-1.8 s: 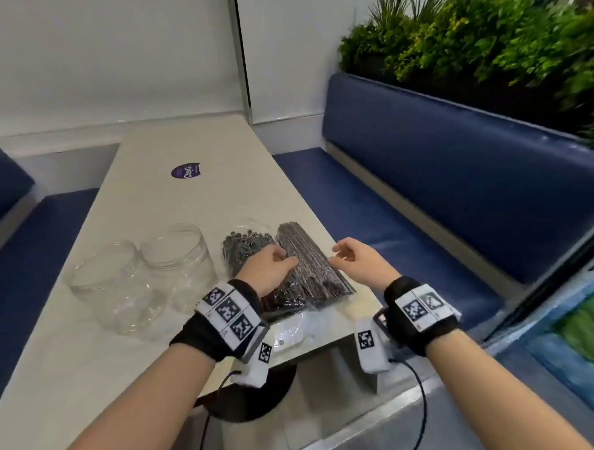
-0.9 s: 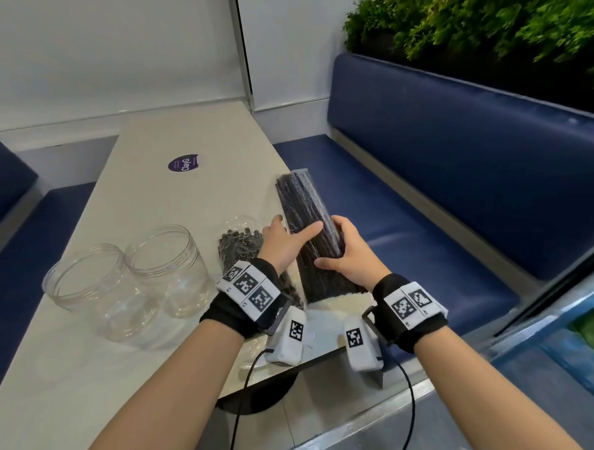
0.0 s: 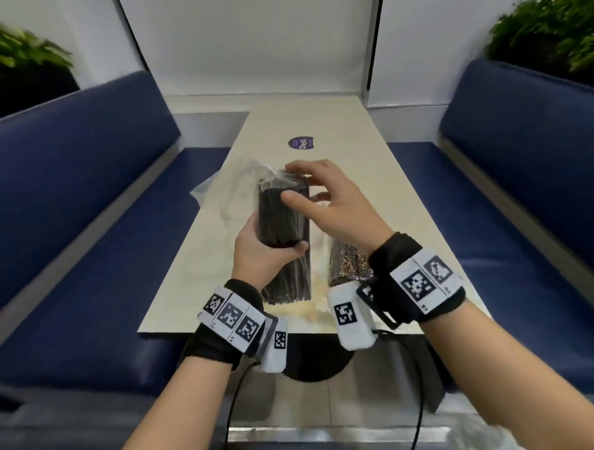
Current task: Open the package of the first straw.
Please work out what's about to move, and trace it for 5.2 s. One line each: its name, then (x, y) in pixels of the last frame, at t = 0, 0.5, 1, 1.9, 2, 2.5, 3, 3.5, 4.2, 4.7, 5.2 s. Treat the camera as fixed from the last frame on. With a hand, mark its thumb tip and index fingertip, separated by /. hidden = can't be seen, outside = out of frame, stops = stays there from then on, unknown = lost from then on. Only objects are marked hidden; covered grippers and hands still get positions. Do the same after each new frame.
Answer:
bundle of thin black straws: (283, 239) (278, 252) (287, 256) (291, 263) (290, 262) (290, 260) (293, 263) (289, 261) (285, 250) (279, 251) (276, 252)
plain clear plastic bag: (280, 218) (279, 222) (288, 227) (296, 241) (295, 235) (294, 235) (298, 236) (294, 226) (289, 203) (284, 190) (276, 184)
left hand: (306, 241)/(282, 211) (297, 252)/(275, 223) (306, 260)/(286, 226) (314, 275)/(294, 245) (310, 270)/(292, 240) (307, 266)/(290, 237) (311, 269)/(293, 239) (308, 266)/(290, 237) (303, 255)/(283, 225) (303, 261)/(277, 233) (305, 257)/(264, 220)
right hand: (283, 193)/(285, 164) (281, 163)/(278, 166) (302, 147)/(298, 159) (296, 189)/(298, 193) (303, 170)/(303, 176) (298, 191)/(300, 183) (300, 191)/(304, 188) (301, 185)/(306, 184) (302, 171)/(313, 164) (286, 173)/(282, 173) (247, 224)/(250, 187)

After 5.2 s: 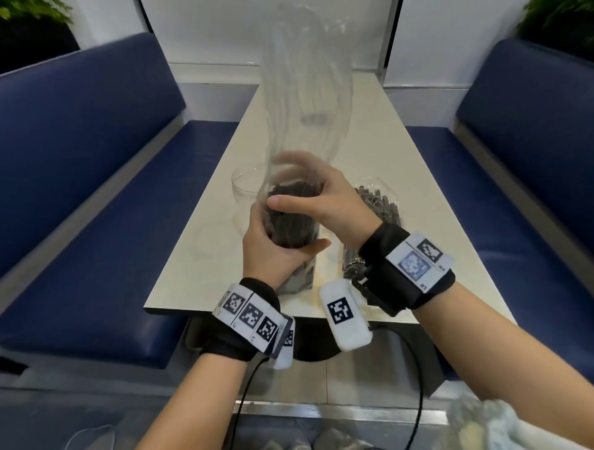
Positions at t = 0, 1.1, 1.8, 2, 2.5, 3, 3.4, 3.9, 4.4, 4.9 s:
bundle of thin black straws: (293, 232) (294, 233) (295, 235) (296, 232) (298, 235) (299, 232) (296, 232) (300, 237) (301, 237) (304, 222)
plain clear plastic bag: (299, 158) (290, 163) (295, 187) (296, 188) (295, 211) (298, 231) (298, 236) (303, 247) (299, 252) (295, 238)
left hand: (325, 239)/(282, 197) (320, 248)/(291, 224) (323, 257)/(291, 226) (322, 238)/(293, 212) (323, 238)/(296, 215) (322, 241)/(299, 223) (325, 232)/(294, 206) (323, 254)/(301, 231) (321, 259)/(302, 238) (311, 257)/(302, 234)
right hand: (267, 200)/(271, 160) (257, 226)/(253, 191) (266, 223)/(264, 192) (266, 222)/(265, 196) (265, 216)/(268, 191) (262, 210)/(267, 174) (260, 204)/(264, 193) (270, 188)/(283, 193) (288, 182)/(300, 189) (299, 144)/(319, 175)

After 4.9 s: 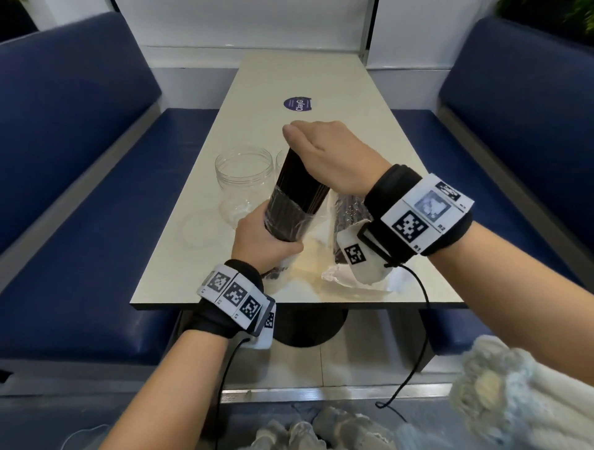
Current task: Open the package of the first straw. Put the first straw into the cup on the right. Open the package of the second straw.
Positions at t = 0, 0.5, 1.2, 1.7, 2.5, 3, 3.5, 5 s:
bundle of thin black straws: (294, 204) (274, 150) (258, 123) (296, 129) (316, 139) (295, 133) stops
plain clear plastic bag: (285, 223) (247, 179) (235, 127) (264, 82) (292, 76) outside (301, 164) (374, 242)
bundle of thick black straws: (351, 218) (351, 218) (351, 218) (351, 218) (351, 218) (351, 218) (386, 203) (532, 144)
clear plastic bag with colored print: (351, 223) (351, 223) (351, 223) (351, 223) (351, 223) (351, 223) (382, 213) (532, 137)
clear plastic cup: hidden (316, 183) (311, 184) (322, 193) (324, 189) (322, 187) (329, 175) (329, 175)
left hand: (302, 241)/(292, 219) (265, 206)/(250, 185) (222, 153)/(229, 130) (283, 136)/(295, 126) (271, 95)/(288, 107) (239, 30)/(249, 4) (317, 133)/(292, 122) (386, 280)/(370, 237)
right hand: (285, 122)/(307, 155) (307, 31)/(284, 72) (291, 187)/(314, 138) (297, 192)/(319, 144) (298, 194)/(323, 143) (297, 189)/(320, 142) (354, 189)/(392, 166) (455, 175)/(508, 160)

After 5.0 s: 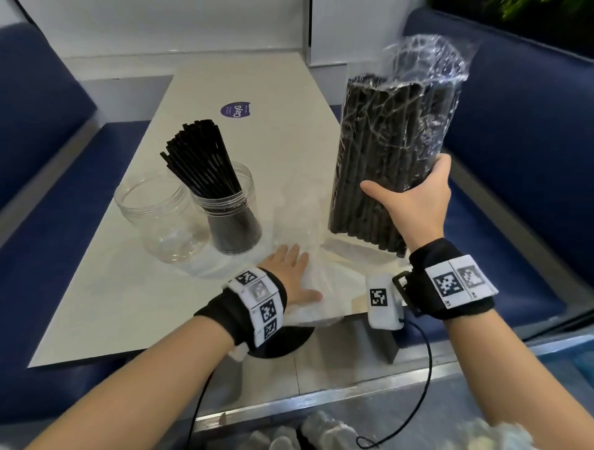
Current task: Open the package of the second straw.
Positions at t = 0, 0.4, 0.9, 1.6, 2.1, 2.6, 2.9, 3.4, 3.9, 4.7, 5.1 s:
plain clear plastic bag: (306, 255) (213, 245) stops
bundle of thick black straws: (390, 162) (347, 155) (185, 192) (92, 276) (84, 286) (101, 277) (124, 267) (134, 262) (139, 265) (130, 267) (111, 276)
clear plastic bag with colored print: (394, 153) (351, 140) (195, 190) (115, 268) (112, 283) (126, 286) (143, 280) (151, 279) (157, 284) (150, 289) (134, 300)
left hand: (322, 294)/(306, 249) (307, 267)/(289, 228) (234, 253)/(201, 208) (147, 259)/(79, 192) (110, 260)/(112, 262) (169, 253)/(105, 177) (179, 250)/(118, 170) (174, 247)/(129, 175) (180, 262)/(139, 189) (192, 275)/(137, 222) (189, 282)/(132, 223)
right hand: (367, 182)/(416, 162) (329, 184)/(379, 153) (209, 227)/(232, 191) (151, 253)/(163, 172) (167, 247)/(157, 245) (186, 243)/(154, 204) (180, 240)/(172, 177) (164, 249)/(160, 177) (167, 259)/(157, 186) (140, 255)/(163, 200) (137, 207)/(140, 202)

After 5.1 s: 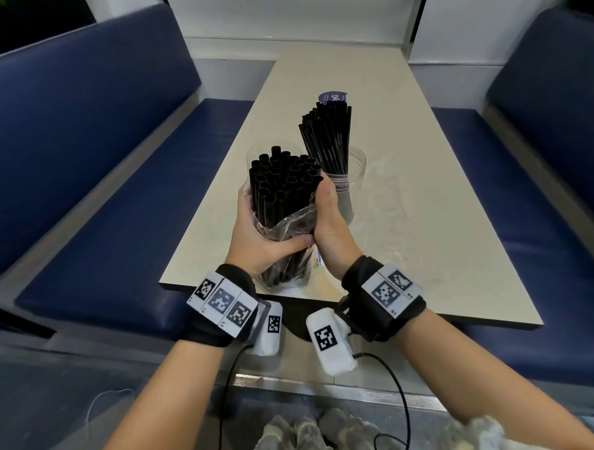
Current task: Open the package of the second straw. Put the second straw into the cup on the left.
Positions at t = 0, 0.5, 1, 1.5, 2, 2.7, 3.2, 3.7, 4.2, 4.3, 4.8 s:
bundle of thick black straws: (284, 215) (274, 213) (247, 210) (202, 199) (195, 156) (223, 115) (236, 113) (232, 110) (236, 106) (236, 109) (256, 125)
clear plastic bag with colored print: (286, 241) (281, 241) (262, 235) (213, 225) (166, 165) (209, 92) (231, 93) (229, 90) (232, 88) (232, 89) (255, 101)
clear plastic cup: hidden hidden (285, 165) (272, 182) (268, 215) (274, 226) (275, 231) (270, 227) stops
left hand: (314, 240)/(269, 181) (303, 241)/(265, 189) (275, 236)/(228, 190) (229, 210)/(186, 170) (207, 184)/(210, 116) (233, 145)/(272, 137) (264, 138)/(282, 148) (263, 138)/(279, 145) (249, 133)/(270, 143) (249, 136)/(269, 144) (253, 141)/(275, 150)
right hand: (313, 163)/(286, 163) (274, 219)/(283, 170) (257, 218)/(258, 169) (269, 187)/(271, 176) (239, 208)/(271, 159) (247, 219)/(286, 163) (248, 222)/(273, 172) (243, 210)/(272, 161) (248, 209)/(269, 154) (242, 210)/(265, 156) (251, 210)/(273, 164)

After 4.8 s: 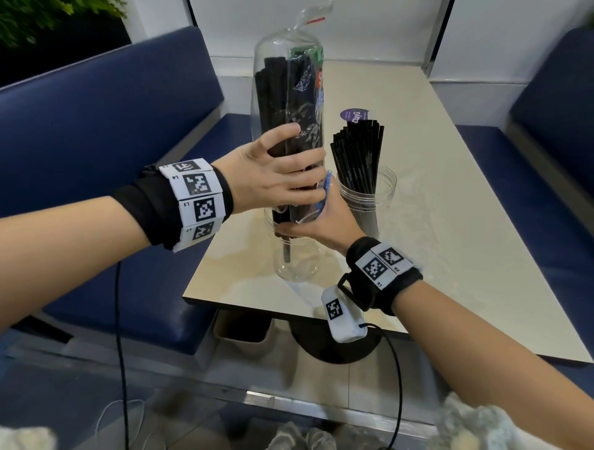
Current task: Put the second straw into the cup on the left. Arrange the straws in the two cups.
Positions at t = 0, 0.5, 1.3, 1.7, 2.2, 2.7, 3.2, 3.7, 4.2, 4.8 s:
bundle of thin black straws: (358, 176) (358, 176) (358, 176) (358, 176) (358, 176) (358, 176) (358, 176) (358, 176) (358, 176) (361, 196)
bundle of thick black straws: (291, 144) (297, 199) stops
clear plastic bag with colored print: (291, 121) (301, 111) (285, 85) (169, 44) (158, 102) (425, 180) (431, 253) (422, 243) (425, 248) (425, 248)
clear plastic cup: (295, 244) (298, 240) (296, 235) (296, 231) stops
clear plastic cup: (368, 202) (368, 202) (368, 202) (368, 202) (368, 202) (368, 202) (368, 202) (368, 202) (368, 202) (366, 234)
left hand: (286, 159)/(308, 169) (285, 145)/(310, 159) (267, 118)/(293, 131) (201, 94)/(220, 52) (168, 89)/(107, 39) (410, 250)/(345, 158) (412, 260)/(407, 243) (418, 294)/(418, 270) (383, 240)/(357, 220) (385, 244)/(333, 201)
right hand: (280, 227)/(302, 182) (284, 230)/(305, 175) (272, 217)/(299, 166) (270, 216)/(294, 175) (289, 222)/(349, 138) (436, 153)/(534, 82) (423, 241)/(410, 219) (404, 267)/(395, 234) (413, 214)/(411, 189) (368, 215)/(370, 217)

